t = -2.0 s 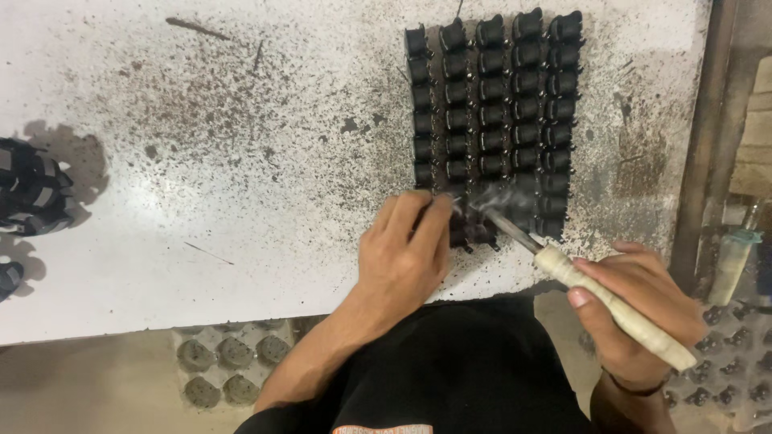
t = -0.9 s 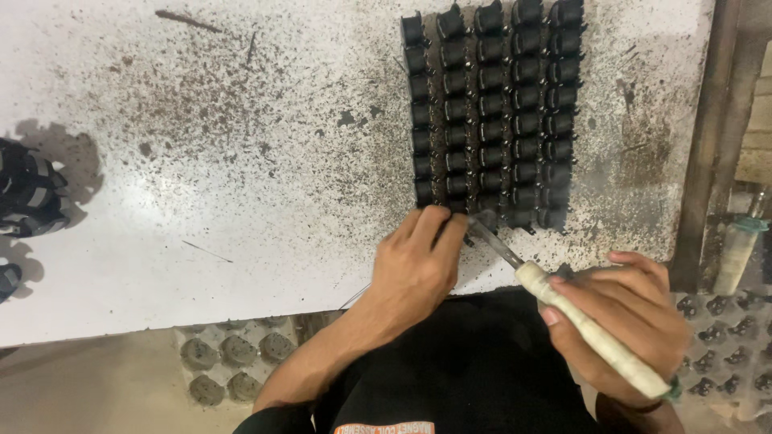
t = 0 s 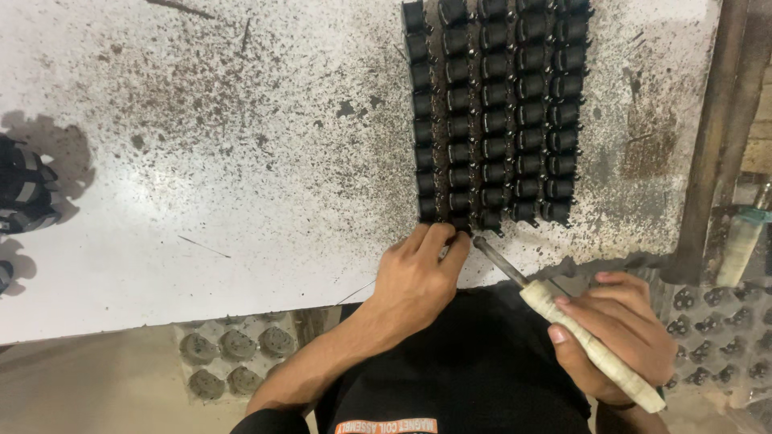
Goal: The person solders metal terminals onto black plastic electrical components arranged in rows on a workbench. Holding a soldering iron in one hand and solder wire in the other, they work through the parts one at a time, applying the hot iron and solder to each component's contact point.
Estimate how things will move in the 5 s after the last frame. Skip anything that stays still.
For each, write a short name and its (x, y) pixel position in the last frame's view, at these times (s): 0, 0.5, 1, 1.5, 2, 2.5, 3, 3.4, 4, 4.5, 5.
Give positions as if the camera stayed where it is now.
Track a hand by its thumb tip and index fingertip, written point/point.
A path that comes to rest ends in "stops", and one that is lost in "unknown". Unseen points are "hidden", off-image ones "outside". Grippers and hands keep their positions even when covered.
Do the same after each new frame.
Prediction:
cream-handled soldering iron: (562, 318) (550, 308) (536, 312) (503, 319) (519, 323) (522, 296) (493, 305) (536, 270) (503, 275) (519, 271) (512, 246)
short piece of solder wire: (446, 250) (431, 233) (398, 225) (394, 242) (414, 239) (421, 219) (397, 224) (396, 216) (395, 203) (401, 184) (407, 165)
left hand: (444, 262)/(462, 235) (431, 253)/(451, 219) (381, 242)/(396, 218) (394, 262)/(405, 236) (398, 266)/(408, 242) (393, 237)/(408, 212) (404, 242)/(417, 214) (382, 218)/(401, 196) (398, 220)/(413, 193) (389, 224)/(398, 207) (378, 181)/(397, 160)
right hand: (552, 319)/(562, 300) (541, 309)/(552, 290) (537, 321)/(543, 300) (494, 319)/(503, 306) (504, 322)/(512, 304) (515, 298)/(523, 278) (481, 304)/(485, 288) (529, 273)/(535, 252) (490, 274)/(498, 257) (498, 265)/(505, 250) (500, 248)/(508, 229)

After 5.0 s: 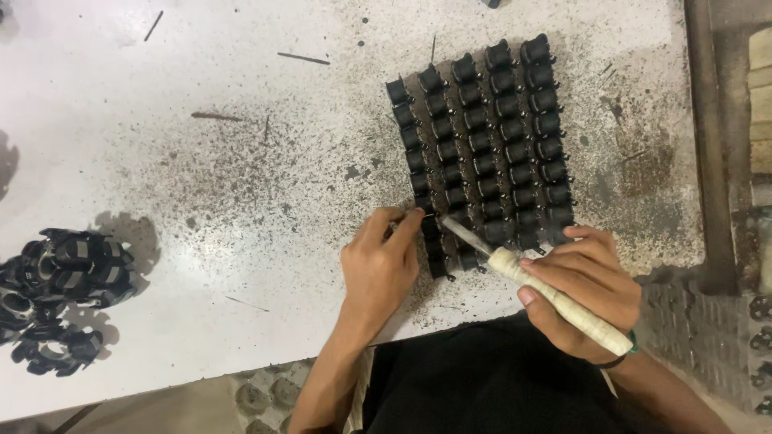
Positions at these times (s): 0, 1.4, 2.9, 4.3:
cream-handled soldering iron: (534, 282) (529, 245) (521, 221) (524, 186)
short piece of solder wire: (428, 215) (431, 189) (431, 167) (426, 141)
left hand: (404, 232)/(418, 212) (408, 198)/(420, 187) (410, 179)/(421, 164) (405, 159)/(416, 141)
right hand: (524, 285)/(528, 266) (520, 247)/(526, 228) (509, 219)/(516, 198) (514, 188)/(524, 165)

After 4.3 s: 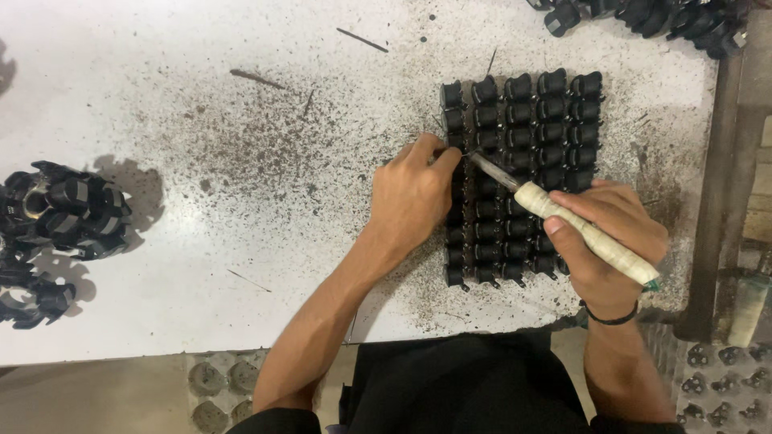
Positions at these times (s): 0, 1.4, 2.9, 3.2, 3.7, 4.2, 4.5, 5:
cream-handled soldering iron: (561, 218) (571, 189) (566, 196) (576, 197) (582, 164) (564, 158) stops
short piece of solder wire: (462, 156) (463, 130) hidden hidden hidden hidden hidden hidden
left hand: (437, 169)/(453, 153) (437, 140)/(452, 123) (452, 138)/(460, 128) (452, 131)/(460, 127) (436, 99)/(457, 83) (444, 126)/(455, 110) (447, 118)/(461, 102) (454, 97)/(454, 80)
right hand: (551, 218)/(563, 198) (560, 182)/(570, 165) (535, 183)/(544, 159) (545, 185)/(557, 161) (570, 158)/(580, 133) (557, 149)/(567, 133) (551, 148)/(562, 128) (551, 144)/(561, 122)

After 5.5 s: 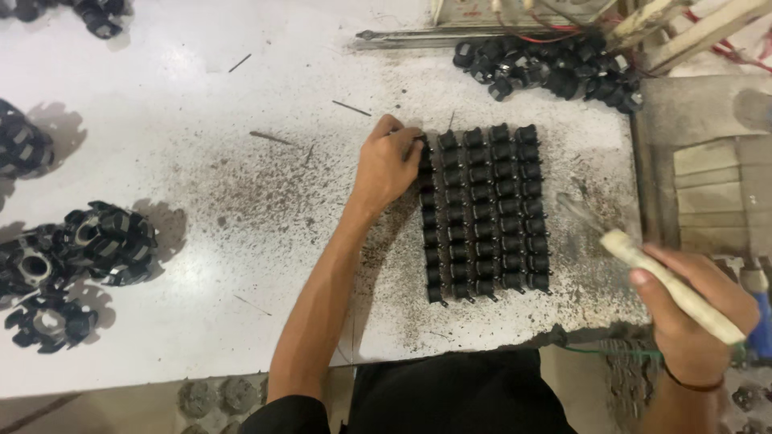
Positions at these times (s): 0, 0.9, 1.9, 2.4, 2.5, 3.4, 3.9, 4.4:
cream-handled soldering iron: (647, 266) outside (766, 318) hidden hidden hidden hidden hidden
blue-handled soldering iron: (757, 301) (757, 301) (562, 291) (553, 298) (549, 315) (534, 369) stops
short piece of solder wire: hidden hidden hidden (532, 347) (427, 329) (410, 307) stops
left hand: (417, 139)/(420, 127) (511, 358)/(527, 357) (589, 339)/(593, 333) (507, 347)/(526, 334) (439, 317)/(464, 304) (424, 312)/(434, 294) (428, 313)/(433, 294) (421, 312)/(432, 293)
right hand: (641, 266)/(656, 248) (731, 323)/(753, 314) (567, 339)/(591, 323) (589, 337)/(549, 283) (590, 342)/(545, 300) (514, 368)/(516, 344) stops

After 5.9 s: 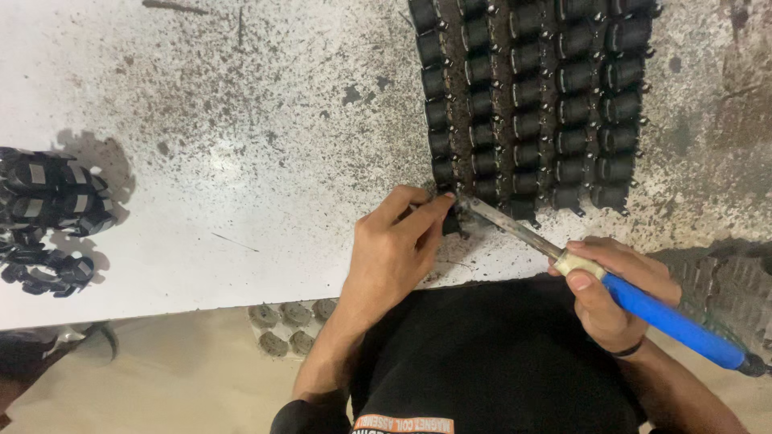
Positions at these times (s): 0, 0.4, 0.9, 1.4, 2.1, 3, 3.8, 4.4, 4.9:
blue-handled soldering iron: (600, 278) (600, 275) (601, 279) (603, 278) (610, 256) (611, 234) (614, 239) (617, 242) (606, 225)
short piece of solder wire: hidden hidden hidden hidden (455, 168) (453, 171) (448, 164) (449, 151) (450, 140)
left hand: (441, 219)/(450, 199) (435, 219)/(447, 197) (438, 216)/(446, 195) (442, 210)/(447, 195) (420, 199)/(439, 163) (432, 188)/(445, 170) (436, 188)/(445, 170) (443, 173)/(447, 162) (419, 158)/(439, 127)
right hand: (576, 272)/(574, 243) (581, 271)/(577, 242) (577, 276)/(580, 248) (582, 270)/(581, 240) (588, 251)/(590, 220) (594, 232)/(580, 211) (591, 235)/(585, 209) (598, 240)/(592, 211) (587, 220)/(587, 196)

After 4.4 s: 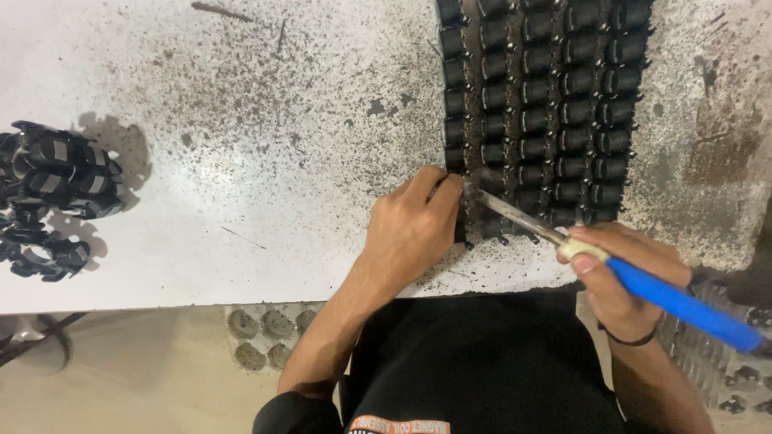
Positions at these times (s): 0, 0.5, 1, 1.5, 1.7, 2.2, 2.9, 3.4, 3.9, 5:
blue-handled soldering iron: (606, 262) (596, 246) (600, 231) (610, 232) (607, 231) (597, 235) (600, 208) (603, 199) (608, 204) (624, 179)
short piece of solder wire: (461, 169) (463, 158) hidden hidden hidden hidden (466, 128) (464, 131) hidden (482, 105)
left hand: (452, 189)/(457, 178) (432, 173)/(455, 146) (440, 181)/(454, 156) (444, 172)/(456, 156) (445, 169)/(455, 156) (450, 166)/(454, 154) (440, 145)/(458, 120) (443, 155)/(457, 133) (442, 148)/(456, 129) (421, 129)/(458, 113)
right hand: (590, 259)/(584, 233) (580, 240)/(579, 220) (587, 223)/(576, 209) (590, 229)/(580, 210) (586, 229)/(579, 203) (581, 229)/(575, 209) (585, 202)/(581, 184) (592, 191)/(581, 179) (595, 195)/(585, 178) (614, 167)/(603, 154)

